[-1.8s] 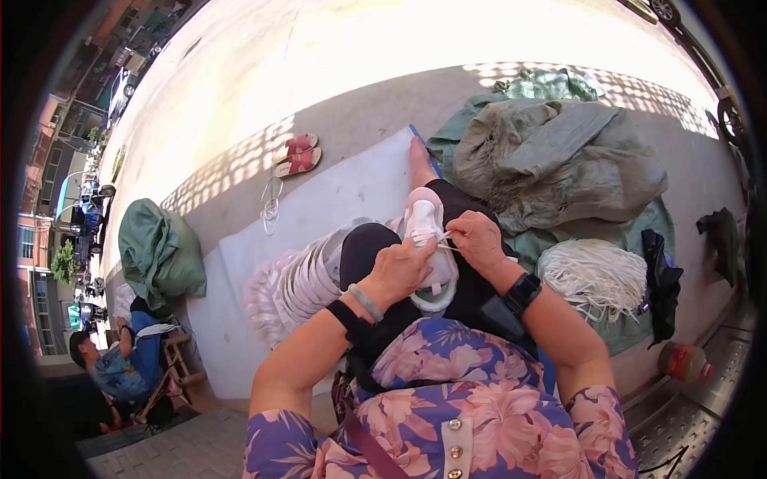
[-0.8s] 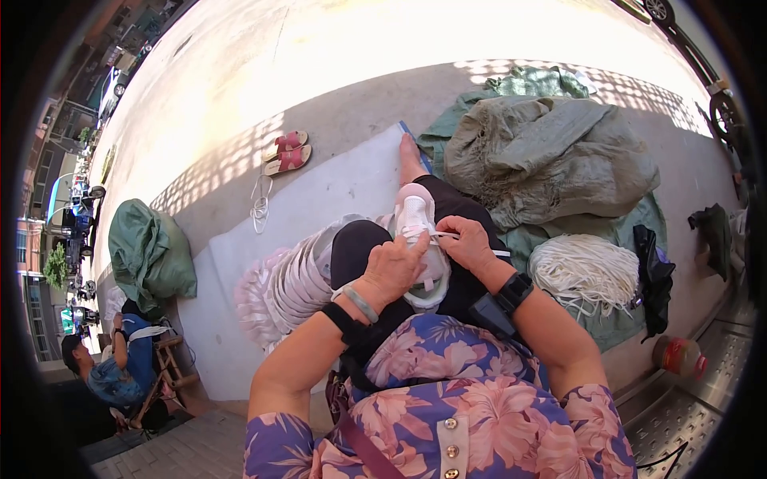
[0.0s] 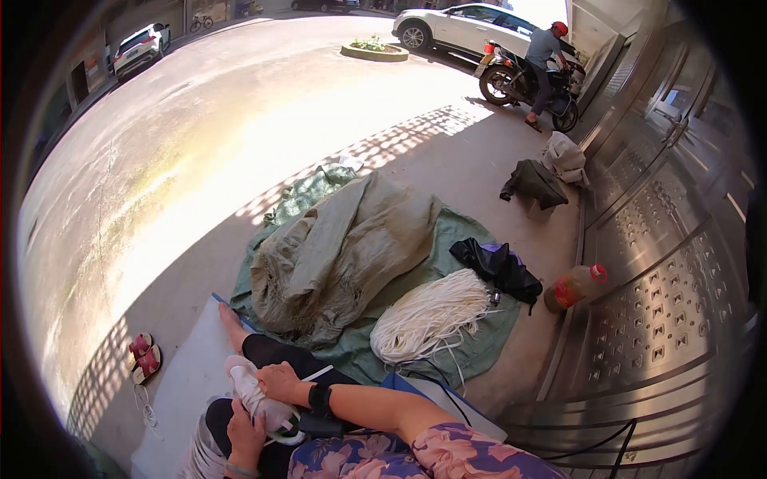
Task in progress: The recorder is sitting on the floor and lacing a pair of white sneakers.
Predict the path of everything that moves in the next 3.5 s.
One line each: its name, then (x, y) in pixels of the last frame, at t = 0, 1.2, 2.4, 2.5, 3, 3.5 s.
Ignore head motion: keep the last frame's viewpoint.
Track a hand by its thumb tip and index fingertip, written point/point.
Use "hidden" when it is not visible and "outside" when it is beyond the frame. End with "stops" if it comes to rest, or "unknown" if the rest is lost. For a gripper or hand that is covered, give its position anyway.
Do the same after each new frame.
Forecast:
white shoelace: (255, 390) (268, 403) (258, 405) (260, 402) stops
left hand: (262, 416)/(242, 402) outside (225, 440)/(222, 437) (217, 437)/(214, 433) (176, 439)/(175, 437) unknown
right hand: (260, 382)/(264, 383) (274, 379)/(272, 377) outside outside unknown

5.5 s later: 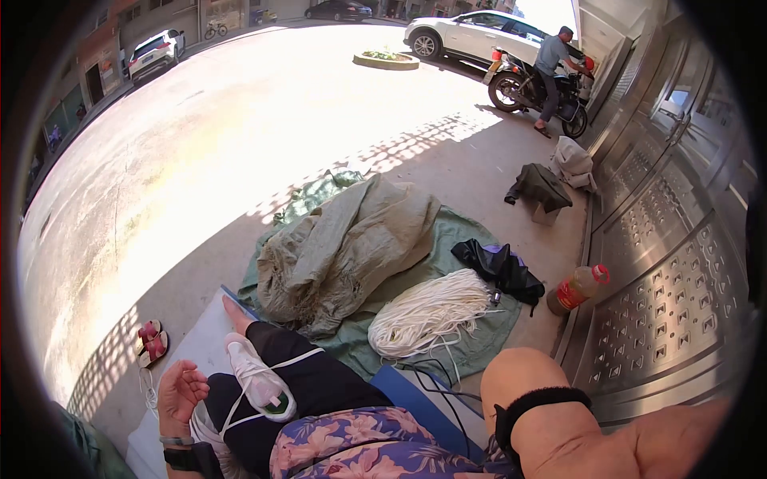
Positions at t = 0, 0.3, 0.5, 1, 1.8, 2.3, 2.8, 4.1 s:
white shoelace: (253, 375) (253, 375) (253, 375) (258, 365) (258, 363) (277, 386) (229, 376) (255, 355)
left hand: (175, 359)/(190, 365) (202, 366)/(212, 373) (205, 376)/(214, 380) (236, 380)/(242, 382) (262, 375)/(255, 370) (264, 368)/(262, 360) (223, 425)/(225, 408) (255, 365)/(266, 367)

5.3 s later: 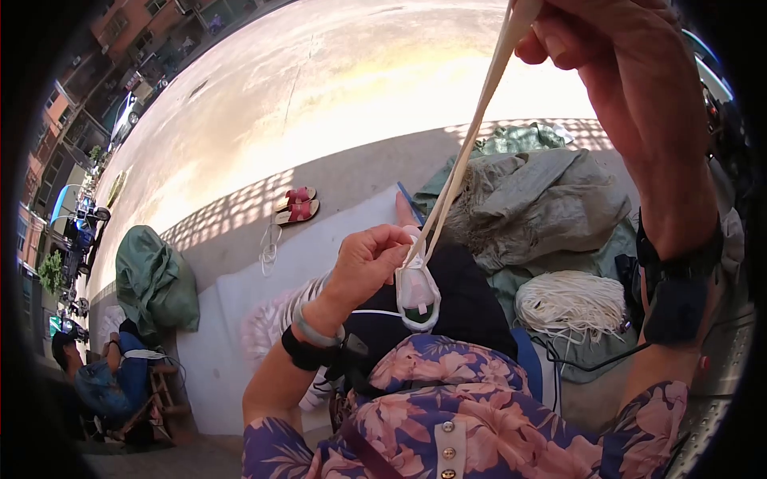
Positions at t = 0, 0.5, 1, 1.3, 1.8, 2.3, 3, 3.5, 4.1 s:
white shoelace: (453, 186) (494, 189) (524, 196) (476, 254) (411, 275) stops
left hand: (408, 247)/(414, 243) (434, 256)/(443, 256) (424, 255)/(428, 261) (386, 269)/(390, 281) (338, 312)/(333, 331) (403, 295)/(397, 275) (381, 273)/(380, 276) (274, 308)/(272, 311) (332, 294)/(334, 302)
right hand: outside (637, 31)/(594, 23) (678, 106)/(649, 96) (636, 203)/(625, 200) (496, 269)/(499, 254) (428, 281)/(432, 279) (446, 271)/(442, 268) (544, 256)/(544, 254) (489, 274)/(486, 279)

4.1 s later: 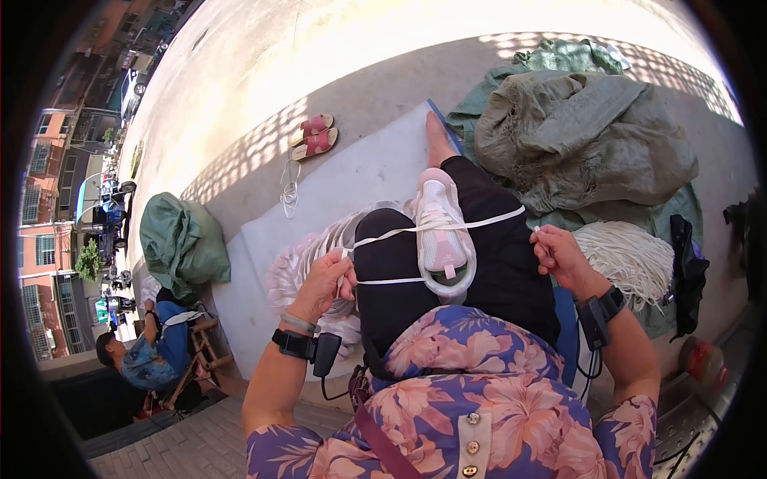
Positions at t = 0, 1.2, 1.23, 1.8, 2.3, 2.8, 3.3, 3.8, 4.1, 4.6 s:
white and pink sneaker: (443, 231) (443, 231) (443, 231) (443, 231) (443, 230) (444, 230) (443, 231) (445, 228) (443, 234) (441, 216)
left hand: (347, 257)/(350, 265) (407, 227)/(404, 235) (408, 228)/(406, 236) (407, 226)/(408, 226) (419, 228)/(420, 229) (414, 223)/(416, 226) (414, 221)/(415, 223) (420, 216)/(417, 215) (427, 241)/(403, 230) (424, 244)/(414, 238)
right hand: (539, 233)/(535, 240) (470, 213)/(470, 213) (470, 213)/(470, 213) (462, 218)/(471, 218) (461, 230)/(468, 217) (466, 227)/(466, 222) (464, 230)/(466, 225) (464, 225)/(465, 217) (450, 230)/(455, 225) (424, 235)/(426, 232)

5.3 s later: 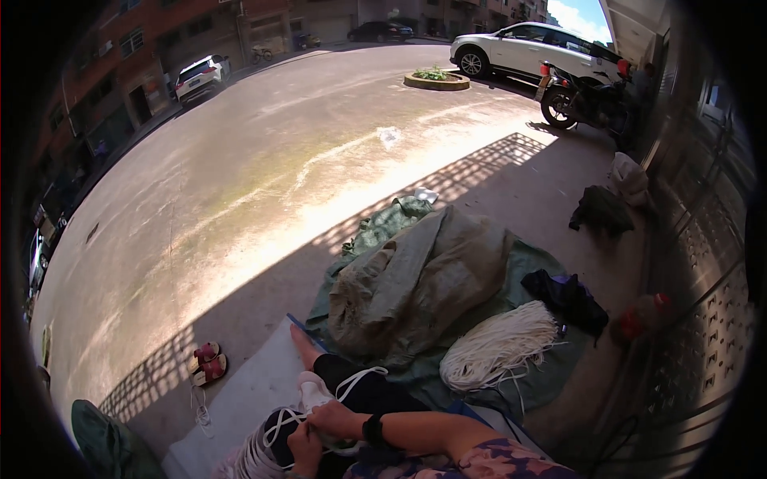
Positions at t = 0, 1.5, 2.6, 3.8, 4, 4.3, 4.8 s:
white shoelace: (309, 413) (321, 409) (328, 412) (347, 409) (367, 425) (371, 430) (317, 412)
left hand: (314, 427)/(312, 422) (298, 416)/(299, 411) (323, 427)/(316, 418) (354, 419)/(354, 413) (367, 432)/(370, 424) (355, 445)/(356, 445) (311, 435)/(301, 415)
right hand: (317, 423)/(315, 421) (357, 415)/(357, 413) (395, 416)/(390, 407) (356, 416)/(359, 414) (377, 427)/(379, 423) (402, 411)/(405, 413) (340, 434)/(345, 436)

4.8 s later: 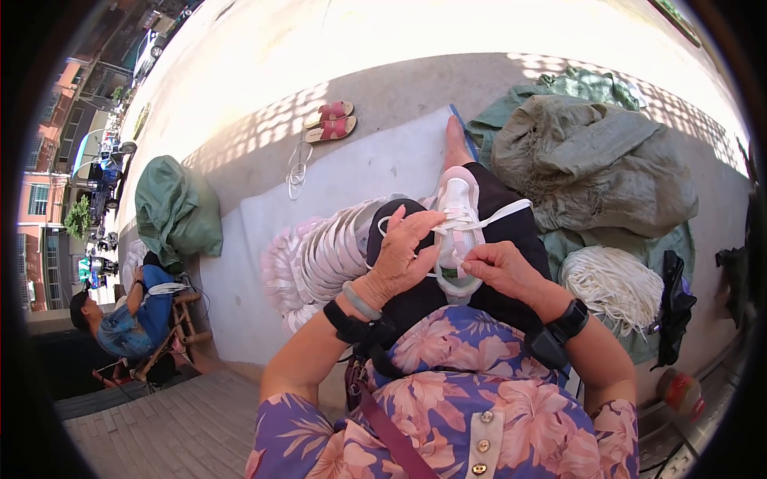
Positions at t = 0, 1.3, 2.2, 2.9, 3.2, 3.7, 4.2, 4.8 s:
white and pink sneaker: (458, 230) (451, 225) (460, 225) (470, 226) (445, 222) (449, 218) (447, 217) (458, 231)
white shoelace: (458, 225) (444, 230) (458, 222) (469, 221) (451, 219) (456, 214) (456, 214) (477, 226)
left hand: (433, 248)/(438, 218) (428, 268)/(426, 266) (443, 247)/(441, 238) (456, 247)/(458, 239) (432, 250)/(430, 241) (438, 234)/(437, 228) (434, 238)/(434, 231) (439, 254)/(433, 248)
right hand: (467, 266)/(467, 271) (428, 261)/(439, 264) (478, 242)/(473, 232) (487, 244)/(482, 233) (458, 246)/(457, 235) (457, 234)/(458, 228) (459, 233)/(459, 223) (512, 239)/(507, 225)

